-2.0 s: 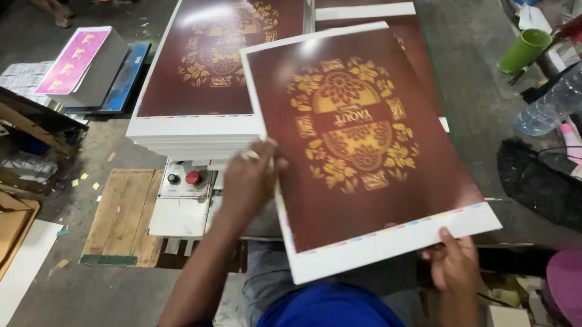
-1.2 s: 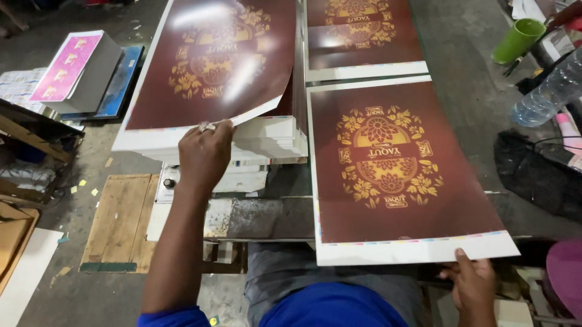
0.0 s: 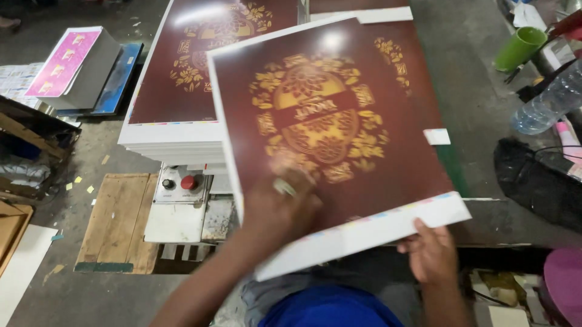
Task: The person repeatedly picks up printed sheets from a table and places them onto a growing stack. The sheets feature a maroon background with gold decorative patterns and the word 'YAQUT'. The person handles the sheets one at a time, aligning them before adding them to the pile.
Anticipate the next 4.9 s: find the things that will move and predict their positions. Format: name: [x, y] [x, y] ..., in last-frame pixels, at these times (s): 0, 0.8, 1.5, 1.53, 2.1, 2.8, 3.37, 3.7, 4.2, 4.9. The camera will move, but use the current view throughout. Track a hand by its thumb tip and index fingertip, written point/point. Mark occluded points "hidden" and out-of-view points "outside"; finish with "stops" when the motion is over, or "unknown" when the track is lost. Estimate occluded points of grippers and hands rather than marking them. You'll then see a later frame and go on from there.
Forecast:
maroon and gold printed sheet: [318, 123] [389, 157] [341, 34] [341, 34] [341, 34] [341, 34] [341, 34] [341, 34] [341, 34] hidden
maroon and gold printed sheet: [195, 50] [221, 60] [232, 89] [235, 92] [304, 128] [391, 166] [376, 139] [356, 40] stops
maroon and gold printed sheet: hidden hidden [146, 71] [146, 71] [146, 71] [216, 54] [226, 86] [231, 97] [297, 132] [400, 171]
maroon and gold printed sheet: hidden hidden hidden hidden hidden hidden [136, 86] [136, 86] [136, 86] [216, 58]
left hand: [313, 196]/[303, 178] [234, 142]/[235, 133] [261, 186]/[262, 170] [271, 190]/[271, 174] [330, 219]/[323, 194] [247, 148]/[236, 130] [255, 171]/[252, 163] [269, 191]/[268, 177] [349, 239]/[344, 214] [246, 150]/[237, 128]
right hand: [416, 220]/[412, 212] [470, 257]/[472, 250] [445, 218]/[455, 208] [437, 219]/[443, 208] [410, 222]/[409, 213] [482, 259]/[487, 249] [450, 215]/[454, 208] [439, 217]/[445, 207] [394, 223]/[390, 209] [479, 267]/[477, 259]

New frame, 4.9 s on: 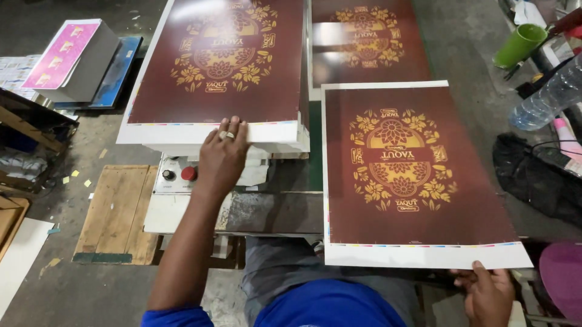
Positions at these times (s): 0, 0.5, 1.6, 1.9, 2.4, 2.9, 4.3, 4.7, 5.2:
maroon and gold printed sheet: [402, 163] [385, 143] [355, 22] [355, 22] [355, 22] [355, 22] hidden hidden hidden
maroon and gold printed sheet: [223, 47] [232, 75] [330, 125] [372, 142] [392, 161] [379, 123] outside stops
maroon and gold printed sheet: hidden [201, 49] [201, 49] [201, 49] [220, 44] [216, 50] [327, 137] [366, 148] [390, 112]
maroon and gold printed sheet: hidden hidden hidden hidden hidden hidden [177, 42] [177, 42] [221, 31]
left hand: [249, 142]/[240, 120] [252, 159]/[249, 152] [315, 193]/[307, 171] [257, 141]/[242, 118] [243, 135]/[241, 130] [248, 136]/[235, 117] [229, 177]/[223, 159] [244, 140]/[220, 107] [240, 123]/[229, 110]
right hand: [476, 260]/[475, 253] [452, 231]/[453, 223] [427, 222]/[426, 215] [462, 241]/[464, 233] [467, 256]/[470, 249] [448, 198]/[446, 194] [432, 234]/[435, 225] [461, 254]/[462, 248] [451, 191]/[451, 184]

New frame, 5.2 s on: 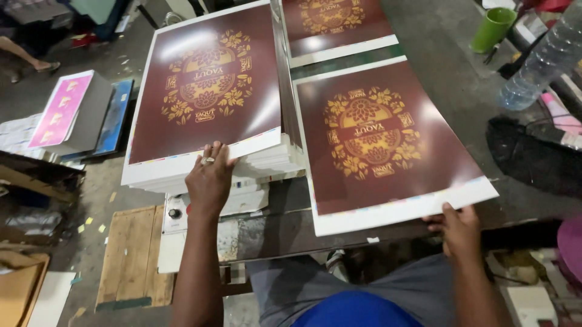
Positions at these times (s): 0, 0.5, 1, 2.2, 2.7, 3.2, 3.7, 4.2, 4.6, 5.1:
maroon and gold printed sheet: [373, 136] [364, 100] [272, 1] [272, 1] [272, 1] [272, 1] hidden hidden hidden hidden
maroon and gold printed sheet: [209, 80] [214, 89] [217, 96] [345, 145] [321, 94] [222, 14] stops
maroon and gold printed sheet: hidden hidden [119, 80] [119, 80] [106, 74] [76, 122] [260, 145] [326, 159] [315, 117] outside
maroon and gold printed sheet: hidden hidden hidden hidden hidden [101, 91] [101, 91] [160, 83] [154, 86] [108, 110]
left hand: [234, 157]/[223, 145] [223, 163]/[218, 153] [251, 173]/[243, 160] [240, 158]/[220, 137] [220, 158]/[215, 149] [283, 211]/[275, 193] [223, 177]/[227, 160] [217, 167]/[209, 153] [203, 164]/[206, 157] [266, 203]/[266, 191]
right hand: [445, 204]/[445, 196] [410, 162]/[412, 157] [334, 201]/[329, 186] [433, 226]/[436, 217] [378, 146]/[378, 144] [311, 212]/[307, 198] [389, 227]/[394, 216] [423, 233]/[426, 224] [395, 169]/[395, 168] [330, 208]/[327, 197]

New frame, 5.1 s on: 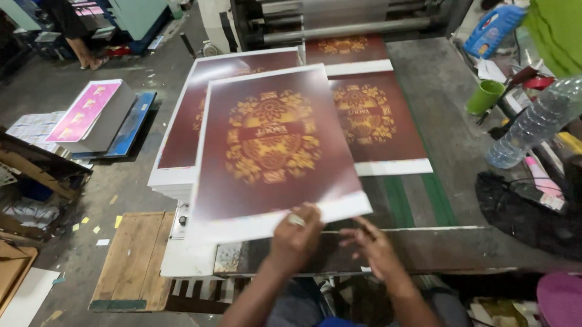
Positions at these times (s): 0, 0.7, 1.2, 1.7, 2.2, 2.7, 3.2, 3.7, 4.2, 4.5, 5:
maroon and gold printed sheet: [271, 138] [386, 175] [373, 171] [375, 72] [375, 72] [375, 72] [375, 72] [375, 72] [375, 72] [375, 72] hidden
maroon and gold printed sheet: [186, 114] [186, 114] [244, 121] [251, 134] [332, 159] [397, 183] [390, 171] [363, 76] stops
maroon and gold printed sheet: hidden hidden hidden [250, 103] [250, 103] [250, 103] [272, 111] [315, 122] [322, 156] [367, 165] [386, 193]
maroon and gold printed sheet: hidden hidden hidden hidden hidden hidden hidden [245, 102] [245, 102] [245, 102] [257, 111]
left hand: [317, 221]/[318, 210] [275, 188]/[250, 160] [258, 188]/[257, 186] [268, 197]/[266, 187] [346, 250]/[339, 223] [274, 190]/[247, 159] [253, 180]/[250, 179] [281, 209]/[280, 200] [341, 247]/[333, 223] [267, 180]/[251, 157] [254, 185]/[248, 172]
right hand: [360, 230]/[355, 220] [457, 264]/[458, 254] [430, 240]/[430, 235] [405, 223]/[404, 215] [392, 244]/[386, 238] [458, 279]/[456, 273] [433, 265]/[431, 260] [415, 231]/[427, 222] [391, 241]/[386, 234] [454, 261]/[451, 253] [455, 283]/[453, 277]

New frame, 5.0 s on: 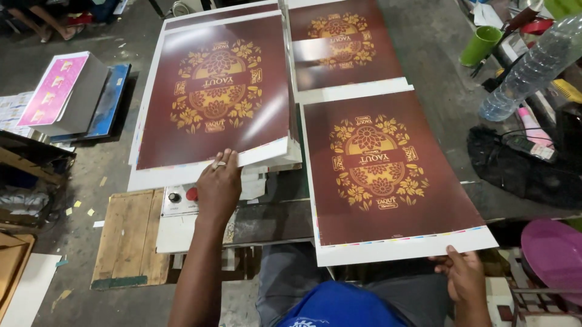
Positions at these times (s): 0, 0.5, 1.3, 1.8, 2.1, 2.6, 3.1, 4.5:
maroon and gold printed sheet: [379, 165] [368, 135] [340, 57] [340, 57] [340, 57] [340, 57] [340, 57] hidden
maroon and gold printed sheet: [218, 89] [234, 118] [313, 172] [377, 169] [383, 175] [368, 147] [356, 35] [356, 35]
maroon and gold printed sheet: hidden [195, 89] [195, 89] [195, 89] [213, 91] [234, 128] [279, 158] [378, 167]
maroon and gold printed sheet: hidden hidden hidden hidden hidden [207, 30] [207, 30] [227, 97]
left hand: [239, 166]/[232, 153] [254, 181]/[251, 171] [332, 232]/[324, 206] [254, 166]/[225, 140] [236, 158]/[228, 146] [256, 182]/[252, 173] [334, 224]/[328, 209] [239, 164]/[236, 161]
right hand: [449, 245]/[447, 239] [429, 203]/[427, 200] [397, 220]/[394, 212] [455, 248]/[454, 241] [450, 250]/[448, 247] [420, 210]/[419, 205] [374, 228]/[370, 209] [442, 241]/[443, 235]

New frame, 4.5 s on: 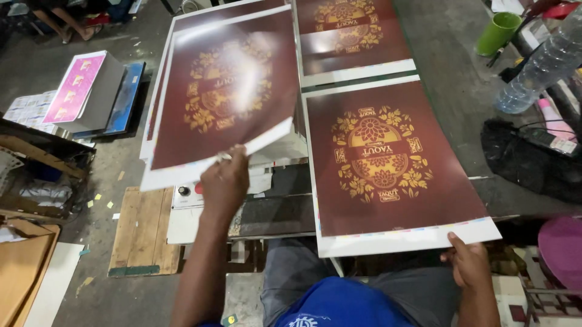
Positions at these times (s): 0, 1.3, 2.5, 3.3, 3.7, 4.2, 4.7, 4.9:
maroon and gold printed sheet: [382, 156] [332, 6] [332, 6] [332, 6] [332, 6] hidden hidden hidden
maroon and gold printed sheet: [229, 86] [342, 135] [376, 129] [329, 27] stops
maroon and gold printed sheet: hidden [213, 67] [242, 101] [295, 126] [368, 139] [383, 161] [372, 126] [374, 114]
maroon and gold printed sheet: hidden hidden [159, 79] [159, 79] [159, 79] [205, 72] hidden [191, 172]
left hand: [243, 154]/[241, 151] [269, 154]/[265, 145] [266, 179]/[265, 169] [335, 217]/[321, 189] [257, 154]/[231, 132] [238, 139]/[232, 136] [261, 181]/[259, 172] [289, 206]/[288, 196]
right hand: [451, 234]/[453, 229] [432, 219]/[429, 215] [431, 194]/[429, 191] [396, 212]/[391, 202] [460, 234]/[455, 228] [455, 243]/[452, 237] [435, 191]/[434, 187] [427, 205]/[433, 194]

